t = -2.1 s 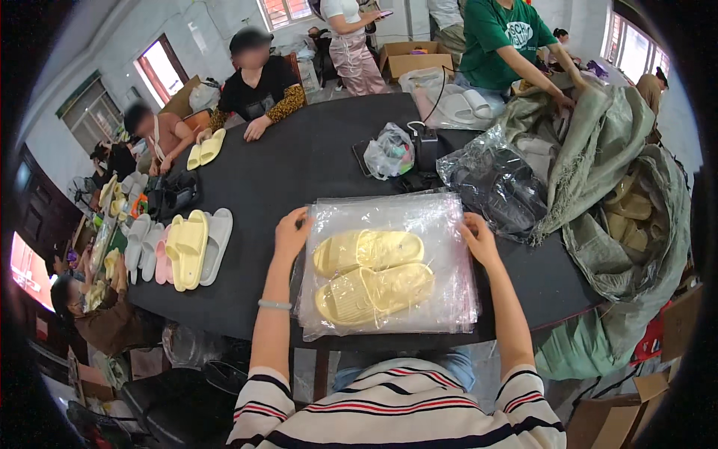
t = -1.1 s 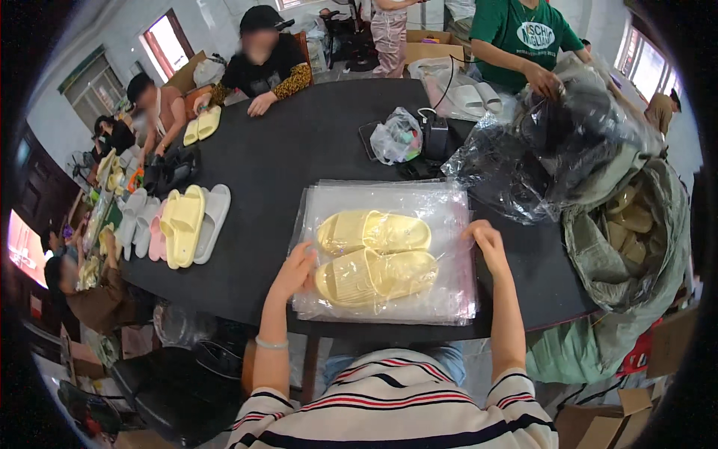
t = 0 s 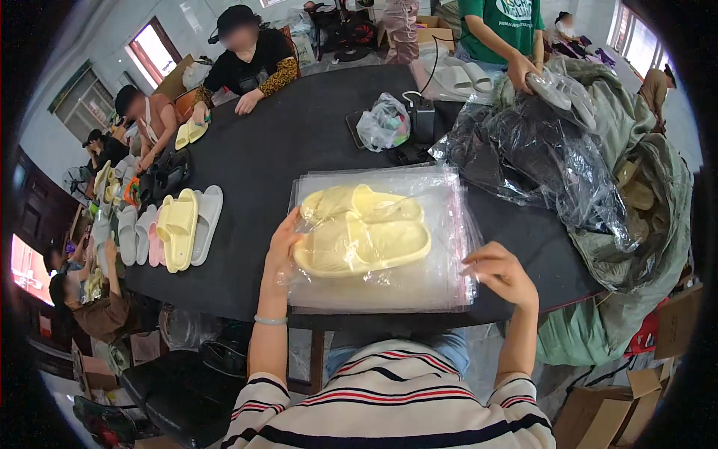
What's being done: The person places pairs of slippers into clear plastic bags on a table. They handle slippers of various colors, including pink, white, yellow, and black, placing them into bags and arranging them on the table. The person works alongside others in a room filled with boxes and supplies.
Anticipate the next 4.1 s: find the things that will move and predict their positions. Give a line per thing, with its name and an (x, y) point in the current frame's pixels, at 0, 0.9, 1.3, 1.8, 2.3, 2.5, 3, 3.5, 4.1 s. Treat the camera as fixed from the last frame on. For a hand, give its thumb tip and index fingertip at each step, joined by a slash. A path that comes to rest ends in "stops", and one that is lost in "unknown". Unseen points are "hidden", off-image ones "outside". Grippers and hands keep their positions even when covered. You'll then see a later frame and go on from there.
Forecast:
pair of yellow slippers: (361, 230) (368, 235) (368, 235) (368, 235) (372, 236) (410, 235) (519, 230) (373, 230) (378, 233)
left hand: (305, 234)/(302, 208) (309, 280)/(289, 257) (299, 287)/(286, 266) (329, 249)/(318, 227) (337, 252)/(323, 228) (344, 255)/(327, 229) (355, 261)/(330, 231) (326, 249)/(314, 228) (409, 258)/(402, 233)
right hand: (474, 276)/(465, 271) (444, 278)/(433, 279) (455, 288)/(441, 291) (418, 255)/(405, 232) (373, 239)/(373, 227) (416, 238)/(416, 227) (522, 228)/(521, 210) (392, 232)/(395, 224) (436, 219)/(433, 209)

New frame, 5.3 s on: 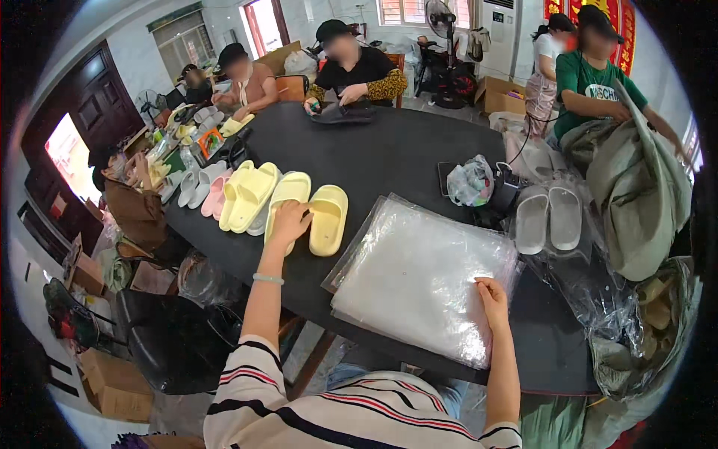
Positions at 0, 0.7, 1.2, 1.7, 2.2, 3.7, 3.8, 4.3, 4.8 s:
pair of yellow slippers: (306, 213) (297, 214) (279, 201) stops
pair of light grey slippers: (547, 218) (547, 218) (547, 218) (547, 218) (545, 217) (424, 288) (423, 299) (425, 305) (430, 303)
clear plastic bag: (550, 220) (550, 220) (550, 220) (550, 220) (547, 218) (425, 293) (425, 302) (436, 309) (435, 305)
left hand: (315, 217)/(313, 201) (323, 237)/(313, 218) (296, 226)/(285, 211) (316, 227)/(305, 213) (363, 274)/(356, 242) (362, 289)/(364, 266) (361, 286)/(366, 264) (376, 271)/(378, 255) (371, 263)/(371, 245)
right hand: (480, 286)/(476, 282) (482, 287)/(478, 282) (483, 287)/(479, 283) (480, 286)/(481, 276) (553, 235)/(554, 230) (511, 326)/(488, 304) (508, 340)/(483, 337) (460, 328)/(453, 319) (435, 317)/(429, 307)

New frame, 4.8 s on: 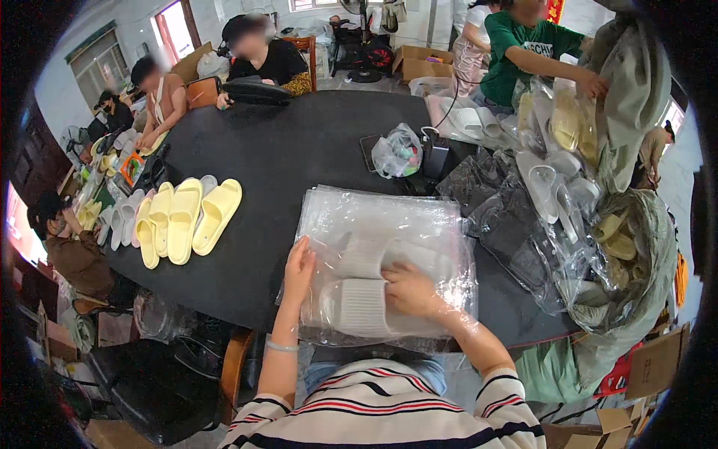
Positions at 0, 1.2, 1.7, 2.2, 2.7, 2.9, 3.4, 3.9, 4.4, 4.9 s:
pair of light grey slippers: (381, 286) (408, 280) (467, 292) (556, 282) (422, 290) (421, 292) (419, 289) (403, 269) (383, 268) (380, 268)
clear plastic bag: (387, 286) (394, 277) (383, 274) (384, 270) (371, 263) (377, 263) (373, 261) (376, 266) (365, 268) (365, 268)
left hand: (312, 257)/(307, 239) (307, 282)/(308, 262) (350, 267)/(338, 244) (347, 267)/(332, 243) (339, 261)/(325, 239) (326, 223)/(312, 208) (322, 196)/(318, 199) (333, 263)/(336, 248) (375, 290)/(375, 269) (381, 276)/(373, 252)
right hand: (391, 298)/(382, 289) (412, 289)/(409, 283) (480, 308)/(477, 299) (524, 305)/(528, 288) (424, 295)/(427, 293) (422, 295)/(426, 294) (421, 293)/(425, 292) (409, 276)/(416, 275) (419, 269)/(420, 250) (432, 273)/(434, 261)

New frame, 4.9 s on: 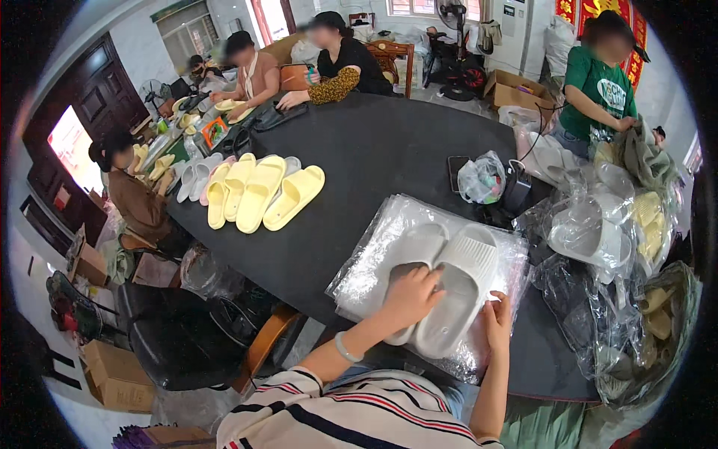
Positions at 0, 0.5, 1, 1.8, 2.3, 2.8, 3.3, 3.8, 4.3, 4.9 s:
pair of light grey slippers: (441, 286) (299, 192) (270, 146) stops
clear plastic bag: (426, 283) (426, 283) (426, 283) (441, 280) (443, 281) (443, 281) hidden hidden hidden hidden
pair of light grey slippers: (590, 233) (590, 233) (590, 233) (590, 233) (590, 233) (585, 256) (446, 303) (442, 304) (449, 300) (457, 283)
clear plastic bag: (586, 231) (586, 231) (586, 231) (586, 231) (586, 231) (583, 257) (436, 289) (438, 299) (446, 290) (449, 285)
left hand: (441, 294)/(439, 270) (287, 181)/(285, 181) (362, 203)/(358, 188) (373, 265)/(368, 235) (373, 264)/(380, 252) (374, 266)/(381, 252) (373, 266)/(380, 252) (376, 271)/(380, 251) (382, 273)/(381, 250) (360, 271)/(357, 274)
right hand: (487, 304)/(491, 293) (482, 306)/(489, 293) (482, 309)/(486, 296) (496, 309)/(523, 286) (564, 251)/(577, 244) (588, 299)/(598, 286) (540, 253)/(540, 238) (531, 320)/(511, 341) (523, 277)/(497, 249) (518, 345)/(509, 313)

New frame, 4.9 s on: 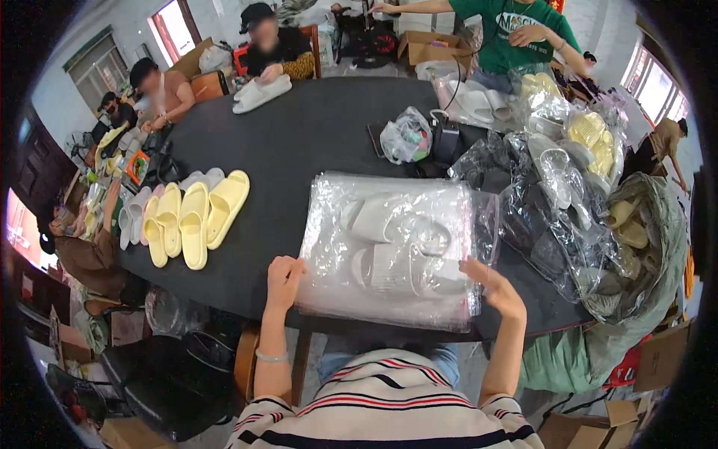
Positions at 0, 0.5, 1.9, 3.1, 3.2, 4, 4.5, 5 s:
pair of light grey slippers: (406, 247) (400, 251) (381, 248) (534, 254) (558, 257) (437, 263) (434, 262) (427, 261)
clear plastic bag: (398, 251) (397, 254) (391, 250) (398, 252) (392, 250) (383, 249) stops
left hand: (305, 264)/(304, 267) (296, 273)/(297, 286) (307, 282)/(299, 280) (372, 273)/(361, 248) (374, 276)/(360, 248) (378, 282)/(356, 247) (444, 302)/(447, 270) (459, 283)/(459, 264)
right hand: (488, 292)/(469, 262) (455, 309)/(452, 296) (378, 245)/(372, 233) (542, 256)/(549, 242) (559, 260)/(566, 246) (439, 259)/(444, 247) (478, 244)/(475, 237) (480, 245)/(481, 234)

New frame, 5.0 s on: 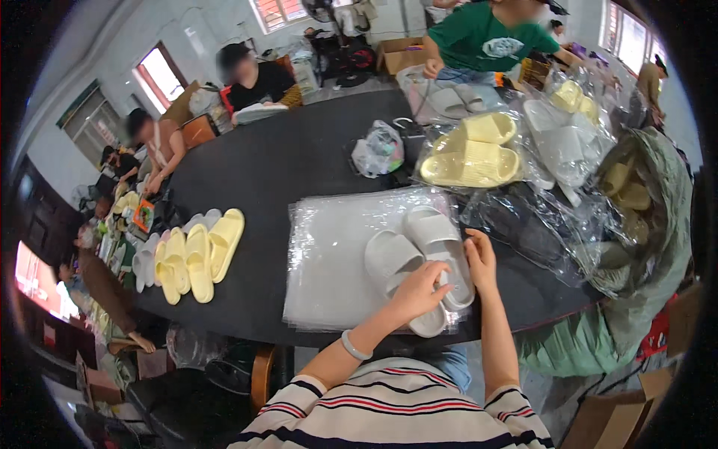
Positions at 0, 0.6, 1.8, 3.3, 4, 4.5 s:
pair of light grey slippers: (420, 267) (427, 265) (188, 209) stops
left hand: (446, 284)/(443, 266) (448, 277)/(450, 269) (233, 202)/(218, 186) (305, 214)/(303, 206) (299, 216)/(296, 198) (323, 233)/(330, 220)
right hand: (468, 243)/(467, 232) (475, 238)/(471, 229) (452, 262)/(457, 242) (433, 271)/(441, 241) unknown

